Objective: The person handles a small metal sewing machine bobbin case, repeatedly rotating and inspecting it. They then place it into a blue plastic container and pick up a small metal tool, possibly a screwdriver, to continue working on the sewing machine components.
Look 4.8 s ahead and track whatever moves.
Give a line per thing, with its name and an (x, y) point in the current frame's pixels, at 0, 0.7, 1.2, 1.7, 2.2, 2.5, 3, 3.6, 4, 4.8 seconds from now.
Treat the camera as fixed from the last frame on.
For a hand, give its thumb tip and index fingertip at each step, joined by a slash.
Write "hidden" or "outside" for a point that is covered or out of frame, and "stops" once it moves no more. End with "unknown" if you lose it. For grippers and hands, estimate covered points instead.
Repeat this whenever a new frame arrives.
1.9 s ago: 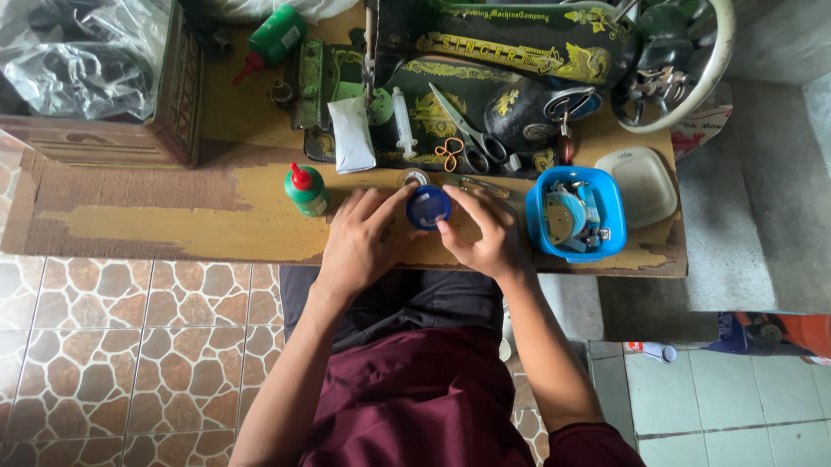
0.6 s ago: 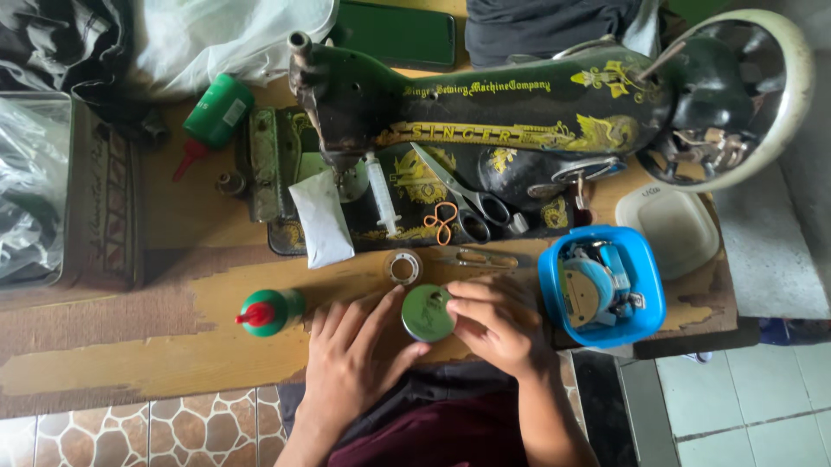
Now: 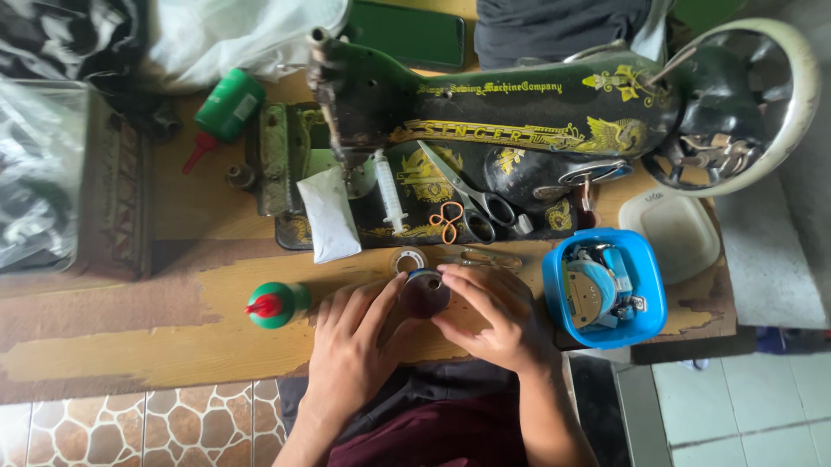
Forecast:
round shiny metal cover disc: (423, 293) (452, 293) (447, 284) (458, 282) stops
half-round metal needle plate: (583, 297) (583, 297) (583, 297) (583, 297) (583, 297) (583, 297) (583, 297) (594, 294) (597, 287) (597, 280)
left hand: (412, 322)/(399, 274) (425, 337)/(409, 282) (426, 334)/(410, 281) (452, 326)/(447, 288) (595, 353)/(612, 304) (611, 344)/(627, 294) (619, 339)/(627, 281) (621, 350)/(617, 280) (630, 321)/(618, 279) (610, 291)/(607, 264)
right hand: (436, 315)/(447, 272) (446, 326)/(464, 277) (445, 318)/(461, 267) (529, 342)/(539, 318) (600, 317)/(619, 276) (601, 310)/(617, 269) (605, 315)/(618, 271) (605, 315)/(632, 299) (602, 308)/(624, 297) (595, 290)/(624, 283)

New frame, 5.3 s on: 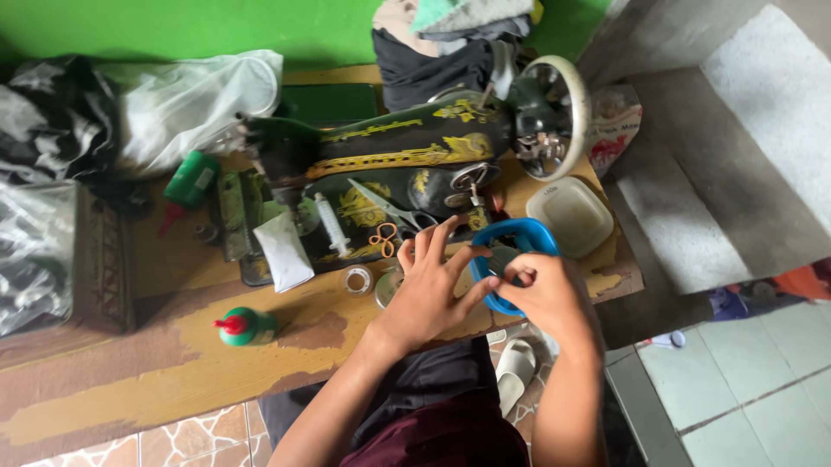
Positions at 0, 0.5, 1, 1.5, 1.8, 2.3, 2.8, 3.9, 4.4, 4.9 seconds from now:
half-round metal needle plate: (504, 275) (504, 276) (347, 339) (317, 344) (320, 337) (330, 339) (329, 334) (341, 331) (336, 340) (332, 340)
left hand: (494, 287)/(484, 253) (416, 310)/(404, 280) (357, 350)/(353, 327) (305, 345)/(299, 338) (317, 351)/(304, 354) (323, 353)/(310, 359) (321, 348)/(312, 349) (318, 355)/(301, 332) (314, 351)/(312, 349) (314, 351)/(309, 347)
right hand: (497, 285)/(510, 281) (488, 277)/(503, 282) (360, 346)/(374, 339) (327, 369)/(328, 361) (344, 337)/(347, 331) (345, 347)/(346, 329) (345, 346)/(336, 309) (357, 335)/(367, 334) (349, 344)/(353, 337) (351, 340)/(355, 338)

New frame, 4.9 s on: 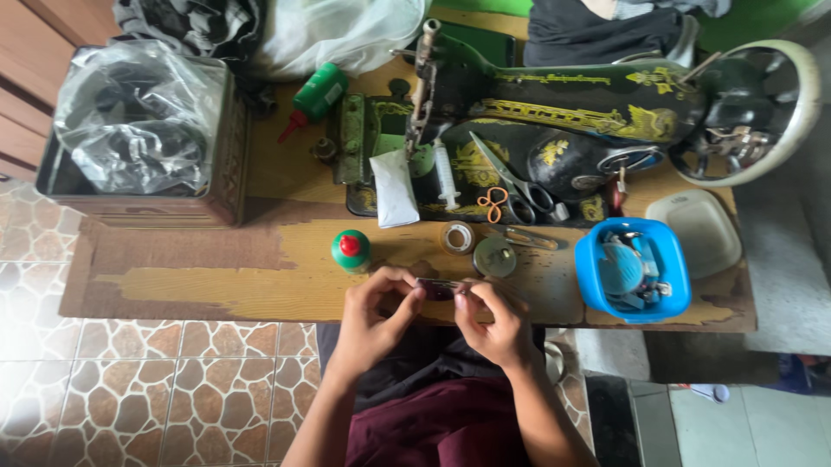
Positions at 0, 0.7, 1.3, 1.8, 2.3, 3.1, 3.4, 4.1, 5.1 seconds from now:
half-round metal needle plate: (440, 288) (440, 287) (432, 272) (433, 272) (440, 292) (453, 282) (451, 283) (445, 286) (443, 291)
left hand: (420, 294)/(415, 288) (418, 295)/(417, 292) (416, 291)/(406, 295) (418, 294)/(410, 298) (419, 295)/(413, 291) (433, 301)/(430, 268) (433, 302)/(431, 263) (425, 300)/(426, 277) (429, 298)/(423, 282)
right hand: (460, 293)/(466, 292) (459, 294)/(461, 285) (456, 297)/(486, 266) (460, 291)/(459, 267) (453, 306)/(457, 294) (463, 291)/(464, 276) (461, 299)/(460, 277) (454, 295)/(469, 260) (460, 294)/(459, 284)

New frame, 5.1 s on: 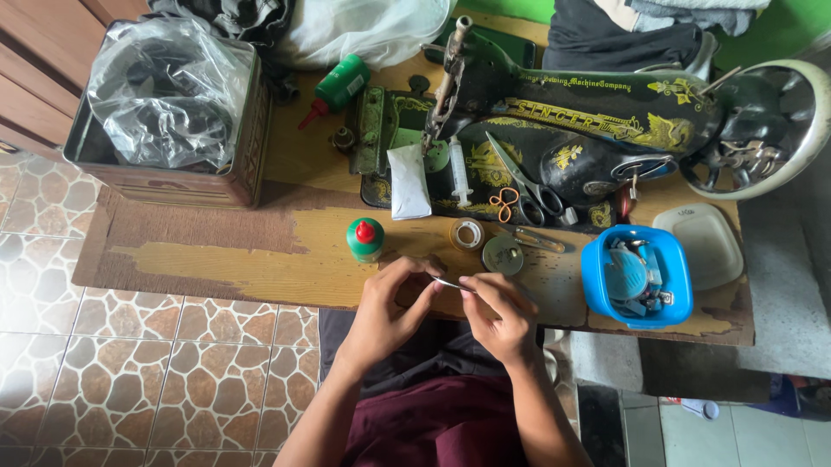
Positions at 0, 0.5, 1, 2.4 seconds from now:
left hand: (438, 288)/(432, 273) (442, 289)/(430, 275) (445, 296)/(441, 282) (447, 305)/(453, 265)
right hand: (467, 287)/(468, 276) (463, 289)/(469, 277) (473, 286)/(478, 275) (487, 309)/(475, 280)

